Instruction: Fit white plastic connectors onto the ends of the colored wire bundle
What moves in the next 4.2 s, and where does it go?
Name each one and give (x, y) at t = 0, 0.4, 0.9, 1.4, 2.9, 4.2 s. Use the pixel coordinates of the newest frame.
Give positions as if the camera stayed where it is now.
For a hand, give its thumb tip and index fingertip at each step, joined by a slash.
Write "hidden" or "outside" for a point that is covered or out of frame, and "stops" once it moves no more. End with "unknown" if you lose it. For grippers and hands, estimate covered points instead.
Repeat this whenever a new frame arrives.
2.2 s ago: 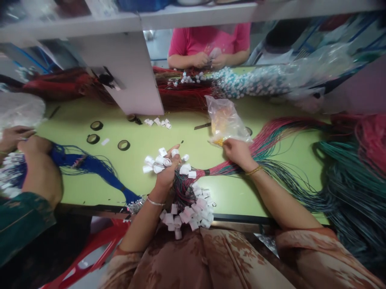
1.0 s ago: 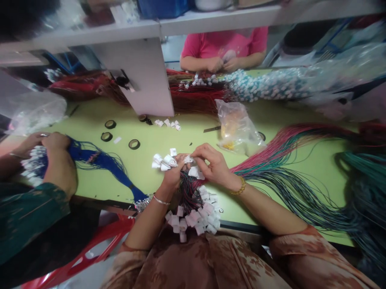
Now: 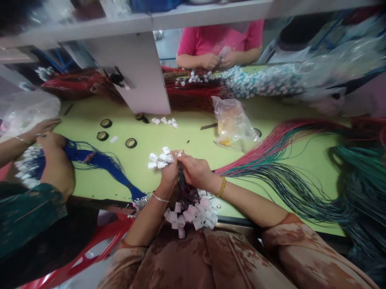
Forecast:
colored wire bundle with white connectors: (188, 191) (206, 173) (207, 173) (207, 173) (207, 173) (196, 179)
clear plastic bag of yellow parts: (232, 124) (232, 124) (222, 117) hidden (217, 109) (217, 109)
left hand: (181, 151)/(180, 154) (183, 152)/(178, 151) (168, 150)/(174, 152) (185, 155)/(180, 152) stops
right hand: (184, 167)/(174, 159) (242, 108)/(245, 103) (226, 109)/(232, 104) unknown

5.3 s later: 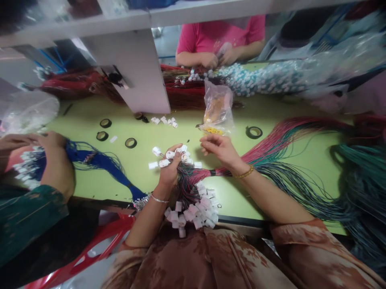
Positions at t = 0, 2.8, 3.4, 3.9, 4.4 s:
colored wire bundle with white connectors: (206, 173) hidden (206, 174) (205, 174) (193, 181)
right hand: (201, 143)/(202, 143) (213, 142)/(213, 141) (195, 140)/(199, 140) (193, 149)/(191, 149) (190, 155)/(183, 157)

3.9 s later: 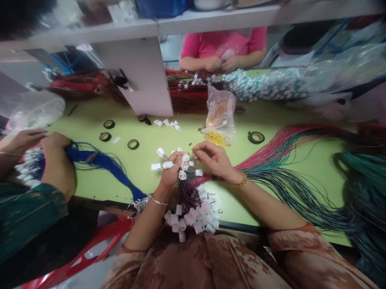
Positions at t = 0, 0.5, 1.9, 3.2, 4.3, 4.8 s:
colored wire bundle with white connectors: (206, 178) (194, 185) (208, 175) (193, 181) (208, 175) (207, 176)
left hand: (183, 155)/(186, 157) (182, 155)/(187, 157) (176, 151)/(174, 146) (177, 152)/(183, 148) (176, 151)/(181, 154) (173, 151)/(186, 155)
right hand: (195, 152)/(193, 152) (192, 158)/(185, 160) (211, 147)/(210, 148) (186, 154)/(184, 154) (210, 147)/(207, 148) (210, 142)/(211, 143)

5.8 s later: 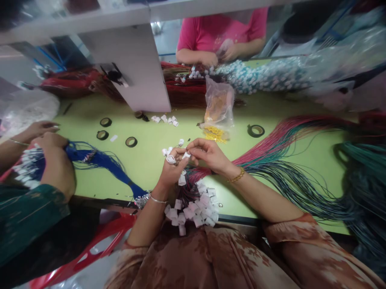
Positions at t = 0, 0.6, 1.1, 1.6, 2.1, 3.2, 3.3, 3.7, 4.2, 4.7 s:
colored wire bundle with white connectors: (204, 173) (195, 175) (196, 174) (196, 175) (196, 175) (208, 172) (208, 171) (206, 172) (197, 176) (190, 186)
left hand: (190, 158)/(188, 153) (191, 161)/(186, 152) (191, 161)/(187, 154) (191, 161)/(188, 154) (191, 161)/(188, 154) (184, 152)/(183, 153) (184, 153)/(184, 150) (186, 155)/(185, 144) (188, 158)/(184, 151) (188, 157)/(184, 152)
right hand: (187, 150)/(188, 150) (192, 154)/(190, 157) (193, 154)/(192, 155) (192, 155)/(193, 154) (193, 155)/(191, 157) (202, 135)/(201, 135) (198, 136)/(198, 134) (191, 147)/(190, 146) (193, 152)/(189, 153) (190, 160)/(183, 154)

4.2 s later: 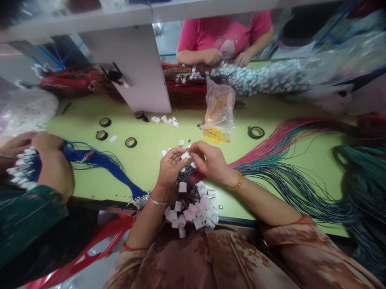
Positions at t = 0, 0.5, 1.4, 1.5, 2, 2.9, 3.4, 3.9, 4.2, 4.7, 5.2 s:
colored wire bundle with white connectors: (197, 177) (190, 187) (211, 176) (214, 188) (221, 217) (297, 161) stops
handful of loose white connectors: (165, 120) (165, 120) (165, 120) (165, 120) (165, 120) (170, 122) (170, 122) (171, 125) (171, 124) (172, 124) (165, 130)
left hand: (189, 160)/(184, 152) (188, 158)/(184, 153) (188, 204)/(202, 186) (188, 222)/(208, 211) (192, 248)/(213, 237) (178, 126)/(165, 115) (175, 120)/(170, 115) (176, 124)/(175, 119) (175, 123)/(173, 118) (175, 125)/(175, 120) (171, 128)/(166, 119)
right hand: (193, 154)/(190, 155) (190, 162)/(184, 155) (229, 195)/(232, 190) (237, 213)/(239, 207) (249, 250)/(248, 247) (191, 136)/(186, 135) (179, 116)/(175, 111) (177, 117)/(173, 113) (175, 114)/(170, 112) (179, 113)/(173, 112) (178, 123)/(176, 125)

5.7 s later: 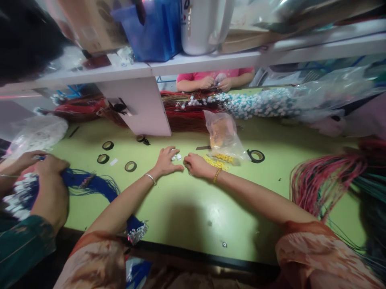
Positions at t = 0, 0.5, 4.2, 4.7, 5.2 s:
handful of loose white connectors: (177, 158) (183, 171) (164, 150) (164, 150) hidden
colored wire bundle with white connectors: hidden hidden hidden (253, 239) (202, 207)
left hand: (185, 169)/(180, 152) (186, 170)/(186, 167) unknown
right hand: (187, 164)/(186, 167) (200, 170)/(198, 173) unknown

